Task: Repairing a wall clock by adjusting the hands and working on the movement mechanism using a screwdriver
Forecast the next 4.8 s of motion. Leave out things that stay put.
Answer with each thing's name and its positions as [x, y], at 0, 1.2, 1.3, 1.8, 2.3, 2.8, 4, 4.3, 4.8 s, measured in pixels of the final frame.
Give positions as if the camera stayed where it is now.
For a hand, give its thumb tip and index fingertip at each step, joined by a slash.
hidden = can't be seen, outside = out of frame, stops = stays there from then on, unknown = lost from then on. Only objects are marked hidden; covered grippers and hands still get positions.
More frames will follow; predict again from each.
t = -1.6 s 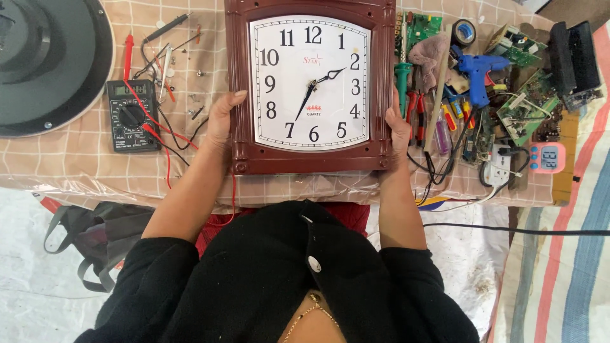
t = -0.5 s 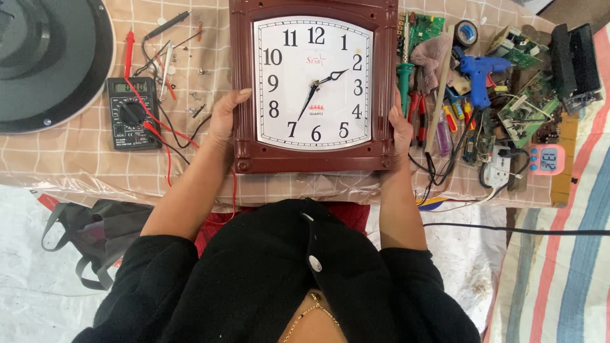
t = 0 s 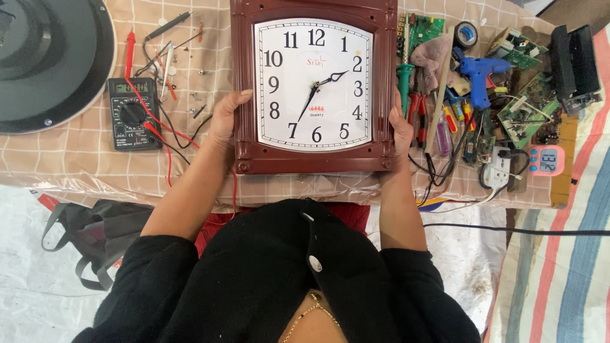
brown rectangular wall clock: [315, 85] [315, 84] [315, 85] [315, 84] [314, 84] [314, 84] [313, 84] [315, 84] [328, 79]
left hand: [246, 102]/[252, 100] [248, 95]/[257, 93] [248, 98]/[256, 95] [254, 99]/[259, 98] [247, 96]/[255, 93] [250, 97]/[257, 95] [252, 96]/[259, 92] [244, 95]/[254, 93] [260, 101]/[256, 80]
right hand: [379, 113]/[386, 89] [376, 110]/[382, 87] [377, 112]/[384, 87] [378, 112]/[385, 88] [388, 113]/[394, 91] [385, 113]/[390, 95] [387, 115]/[393, 97] [385, 115]/[393, 89] [410, 129]/[413, 108]

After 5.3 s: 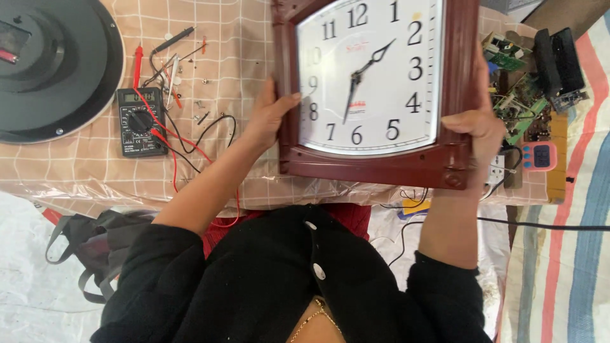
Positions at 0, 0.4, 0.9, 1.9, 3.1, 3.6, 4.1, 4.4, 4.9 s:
brown rectangular wall clock: [367, 78] [411, 80] [412, 75] [305, 90] [278, 102] [307, 95] stops
square clock movement mechanism: hidden hidden hidden hidden [292, 90] [318, 87] [312, 89] stops
left hand: [300, 96]/[291, 71] [347, 97]/[340, 79] [360, 93]/[351, 85] [252, 44]/[319, 39] [211, 89]/[207, 74] [241, 75]/[251, 65] [237, 75]/[232, 86] [244, 76]/[235, 82] [251, 80]/[235, 78]
right hand: [446, 118]/[474, 35] [472, 107]/[505, 9] [444, 87]/outside [347, 78]/[361, 9] [343, 95]/[357, 76] [369, 96]/[381, 80] [363, 103]/[371, 90] [361, 106]/[370, 92] [359, 118]/[366, 100]

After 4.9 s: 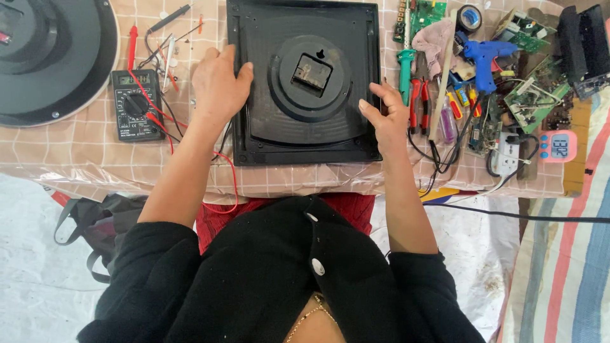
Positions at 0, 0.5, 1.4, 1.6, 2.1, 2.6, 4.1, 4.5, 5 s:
left hand: [249, 64]/[232, 60] [309, 78]/[305, 61] [318, 90]/[308, 61] [318, 89]/[309, 61] [323, 87]/[307, 61] [306, 83]/[303, 56] stops
right hand: [362, 104]/[371, 86] [380, 114]/[386, 94] stops

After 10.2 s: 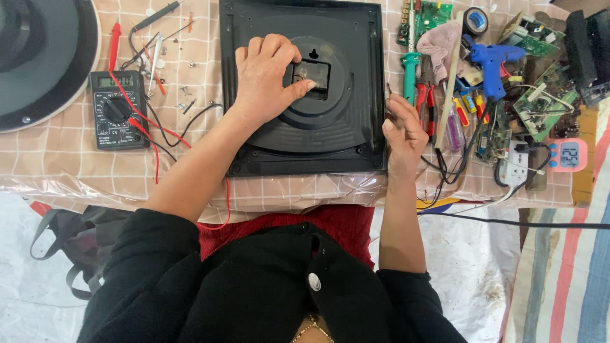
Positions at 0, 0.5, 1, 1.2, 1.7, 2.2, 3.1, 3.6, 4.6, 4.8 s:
right hand: [386, 122]/[391, 103] [386, 122]/[392, 103] [386, 123]/[391, 104] [386, 122]/[392, 104] [386, 123]/[391, 104] [386, 123]/[391, 104] [386, 122]/[391, 103] [387, 119]/[393, 102] [439, 111]/[448, 100] [434, 120]/[446, 111]

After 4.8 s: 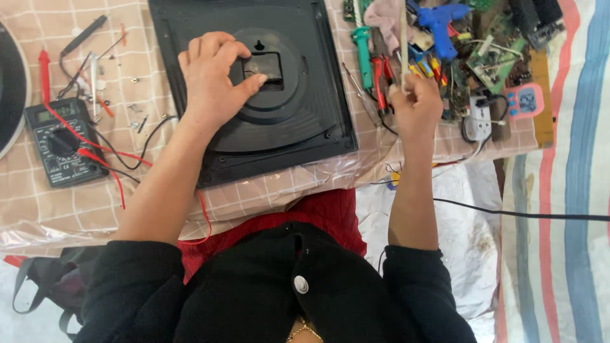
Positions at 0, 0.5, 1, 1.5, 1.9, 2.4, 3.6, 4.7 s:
green-handled soldering iron: [362, 43] [362, 43] [362, 43] [362, 43] [362, 38] [391, 7] [386, 39] [380, 41]
left hand: [265, 77]/[246, 57] [249, 67]/[245, 56] [239, 67]/[243, 58] stops
right hand: [395, 90]/[404, 78] [370, 91]/[391, 98] [375, 88]/[391, 74] [358, 73]/[378, 64] [360, 68]/[375, 72] [394, 42]/[396, 46] [401, 54]/[403, 41] [388, 65]/[385, 37]

